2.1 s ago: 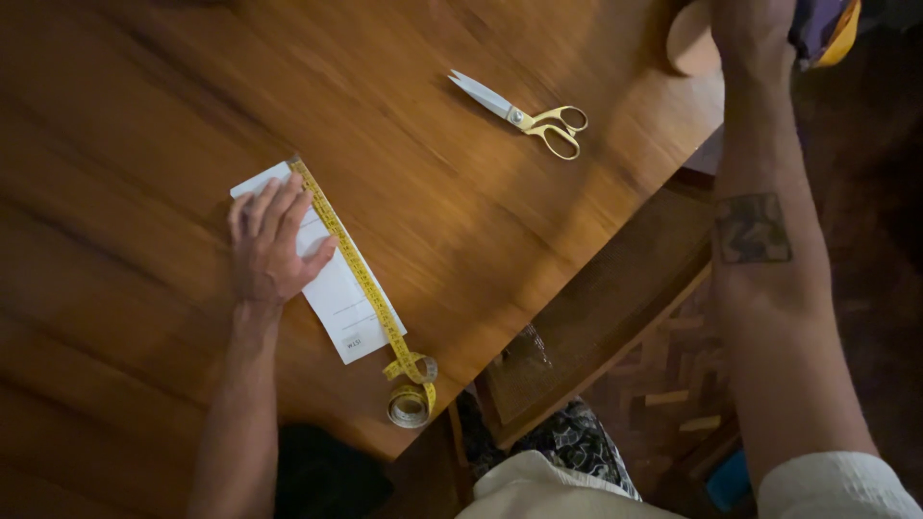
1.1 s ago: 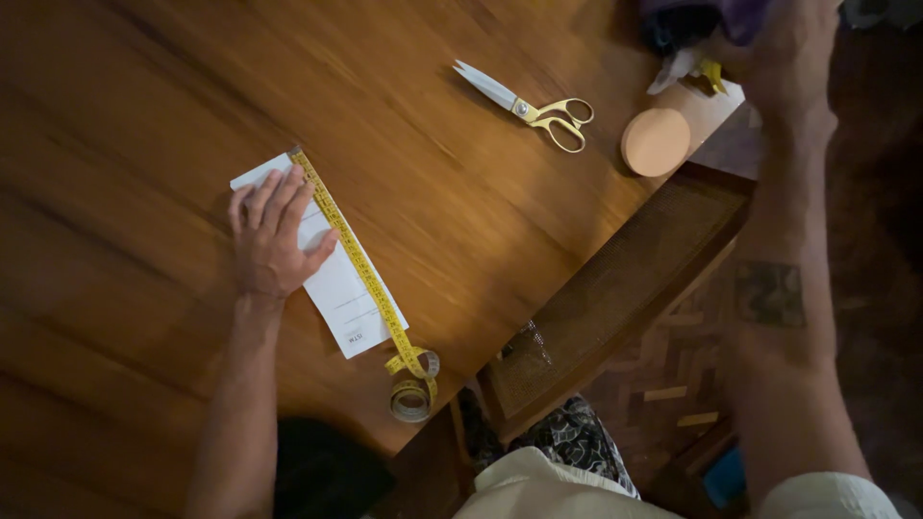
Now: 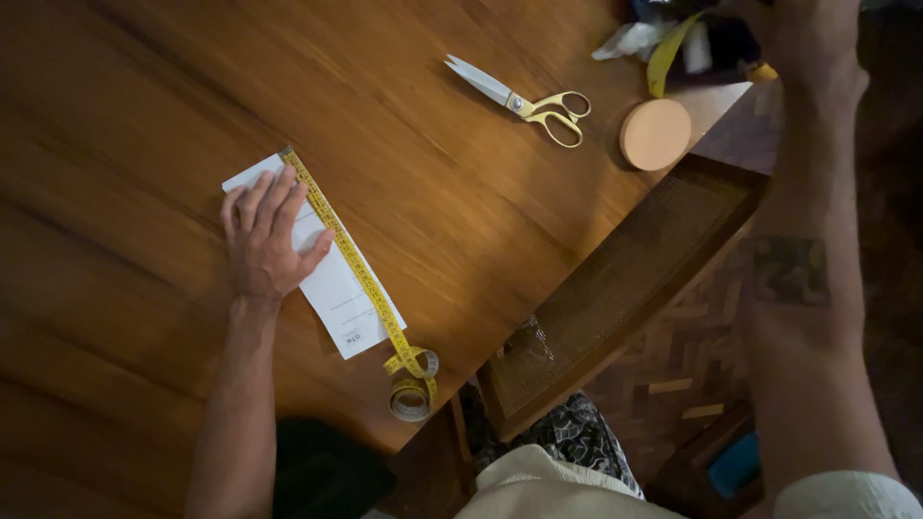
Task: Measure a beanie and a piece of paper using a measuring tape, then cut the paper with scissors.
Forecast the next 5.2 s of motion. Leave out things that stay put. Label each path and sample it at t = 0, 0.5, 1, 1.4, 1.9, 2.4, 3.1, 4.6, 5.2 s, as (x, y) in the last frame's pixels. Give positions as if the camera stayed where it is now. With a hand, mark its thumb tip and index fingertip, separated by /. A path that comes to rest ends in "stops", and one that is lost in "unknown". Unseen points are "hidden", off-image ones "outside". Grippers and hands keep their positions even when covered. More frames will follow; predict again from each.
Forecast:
gold-handled scissors: (519, 105) (519, 105) (519, 105) (519, 105) (519, 105) (519, 105) (519, 105) (465, 175) (358, 252)
purple and yellow pouch: hidden (697, 26) (709, 33) (722, 39) (710, 33) (728, 33) (733, 35) (635, 77) (635, 77)
left hand: (333, 229)/(302, 187) (332, 229)/(301, 187) (333, 230)/(301, 189) (332, 229)/(302, 188) (334, 227)/(305, 186) (335, 229)/(304, 186) (336, 232)/(306, 187) (349, 232)/(314, 182) (357, 235)/(317, 179)

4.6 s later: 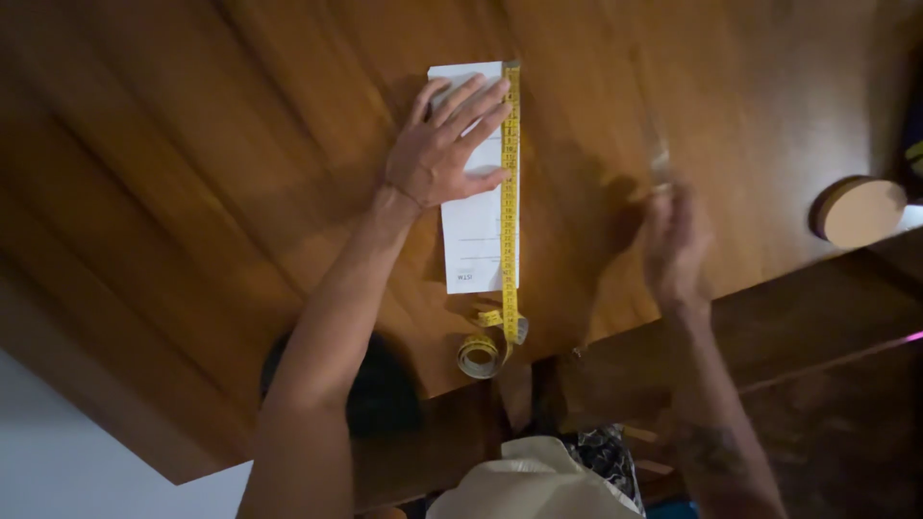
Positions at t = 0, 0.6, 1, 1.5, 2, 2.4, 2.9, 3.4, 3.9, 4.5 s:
gold-handled scissors: (660, 166) (535, 200) (535, 201) (545, 191) (552, 170) (557, 169) (556, 168) (690, 180) (682, 188) (682, 188)
yellow measuring tape: (511, 252) (511, 252) (511, 252) (511, 252) (511, 252) (511, 252) (511, 252) (511, 252) (511, 252) (570, 269)
folded white printed paper: (477, 195) (477, 195) (477, 195) (477, 195) (477, 195) (477, 195) (477, 195) (477, 195) (477, 195) (453, 189)
left hand: (505, 173)/(504, 108) (506, 179)/(507, 106) (509, 177)/(508, 107) (511, 183)/(506, 106) (507, 185)/(506, 109) (510, 188)/(508, 106) (511, 190)/(506, 104) (508, 182)/(507, 107) (511, 176)/(505, 101) (473, 213)/(471, 128)
right hand: (657, 196)/(660, 184) (544, 220)/(545, 188) (545, 221)/(546, 188) (558, 217)/(554, 181) (587, 198)/(563, 164) (590, 196)/(565, 163) (590, 195)/(566, 162) (686, 215)/(705, 168) (566, 235)/(578, 205) (552, 203)/(534, 165)

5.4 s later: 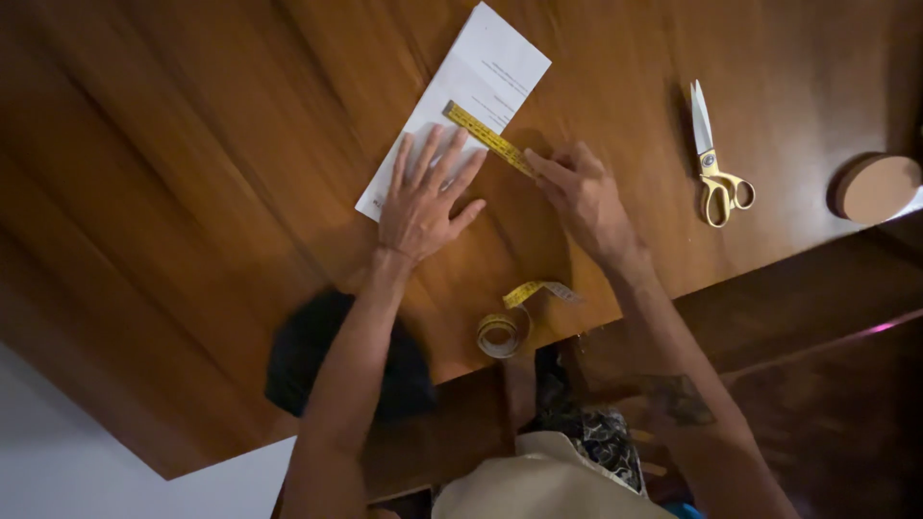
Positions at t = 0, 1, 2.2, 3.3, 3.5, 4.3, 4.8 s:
gold-handled scissors: (708, 164) (708, 164) (708, 164) (707, 169) (706, 167) (684, 189) (752, 207)
yellow measuring tape: (519, 161) (513, 160) (584, 219) (585, 207) (582, 204) (581, 216) (587, 208)
folded white printed paper: (451, 118) (448, 122) (455, 123) (461, 152) (458, 149) (460, 159) (467, 151)
left hand: (484, 204)/(481, 151) (481, 204)/(476, 142) (487, 205)/(479, 140) (523, 206)/(485, 147) (515, 203)/(482, 141) (446, 173)/(469, 146) (460, 237)/(470, 148)
right hand: (540, 182)/(529, 152) (549, 193)/(524, 159) (625, 197)/(631, 177) (735, 208)/(749, 182) (742, 205)/(750, 176) (691, 225)/(691, 213) (735, 256)/(703, 267)

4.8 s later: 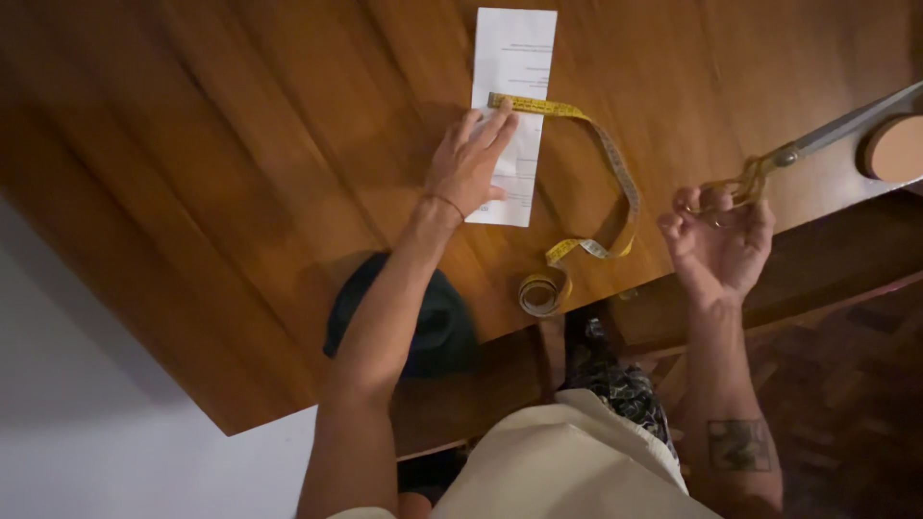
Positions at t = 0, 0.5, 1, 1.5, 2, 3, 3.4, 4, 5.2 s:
gold-handled scissors: (783, 156) (590, 170) (611, 65) (600, 99) (581, 77) (543, 296) (532, 289) (524, 281) (526, 273)
yellow measuring tape: (623, 173) (611, 142) (600, 90) (661, 128) (659, 125) (666, 131) stops
folded white printed paper: (512, 120) (513, 126) (513, 129) (516, 126) (516, 126) (521, 124) (524, 125) (524, 127) (527, 134)
left hand: (502, 202)/(515, 117) (540, 207)/(518, 123) (540, 206)/(523, 122) (542, 205)/(524, 120) (539, 208)/(525, 124) (507, 198)/(527, 128) (509, 173)/(526, 129) (497, 201)/(488, 202) (512, 230)/(514, 235)
right hand: (766, 208)/(735, 217) (609, 196)/(599, 190) (621, 91)/(628, 68) (604, 130)/(611, 96) (601, 123)/(594, 90) (563, 329)/(551, 336) (546, 316)/(544, 339) (527, 311)/(527, 322) (531, 299)/(529, 314)

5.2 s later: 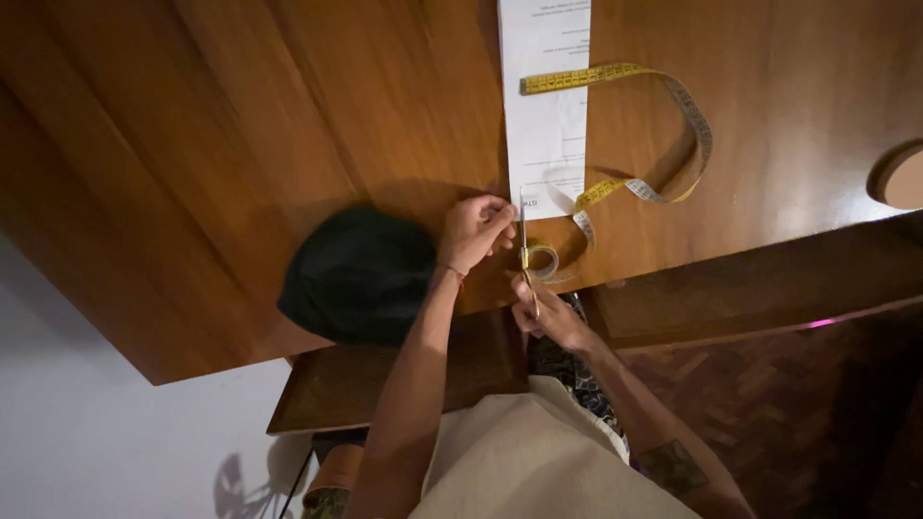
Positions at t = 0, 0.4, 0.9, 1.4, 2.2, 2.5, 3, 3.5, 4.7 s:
gold-handled scissors: (525, 259) (525, 255) (526, 253) (527, 249) (526, 242) (525, 243) stops
left hand: (513, 208)/(513, 214) (515, 208)/(514, 213) (515, 207)/(514, 213) (516, 206)/(515, 211) (513, 171)/(506, 182) (512, 170)/(507, 182) (512, 171)/(506, 183) (512, 170)/(506, 180) (582, 160)/(553, 92)

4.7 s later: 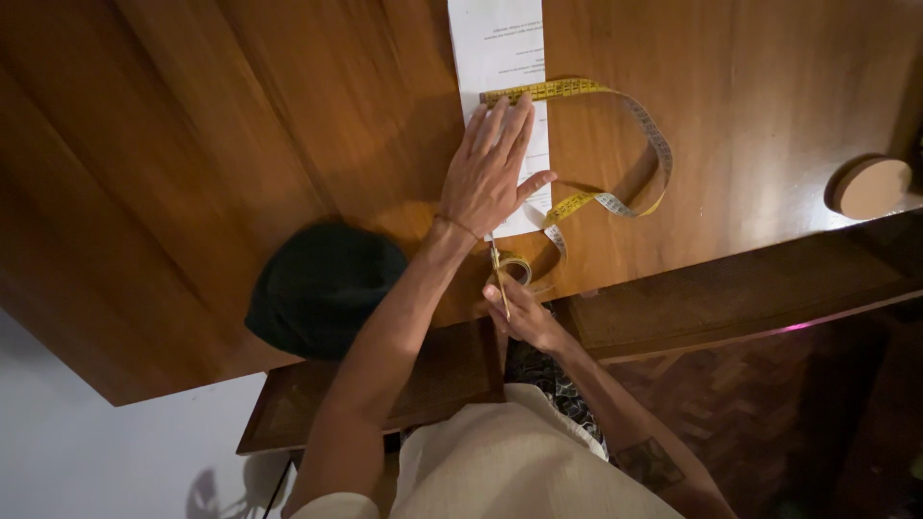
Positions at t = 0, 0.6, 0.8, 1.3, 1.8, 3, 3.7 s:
yellow measuring tape: (660, 144) (659, 141) (658, 139) (658, 138) (658, 137) (683, 137) (683, 137)
left hand: (555, 175)/(525, 107) (560, 175)/(528, 104) (562, 174)/(528, 105) (567, 171)/(525, 105) (570, 166)/(530, 103) (468, 101)/(480, 94) (472, 101)/(479, 90)

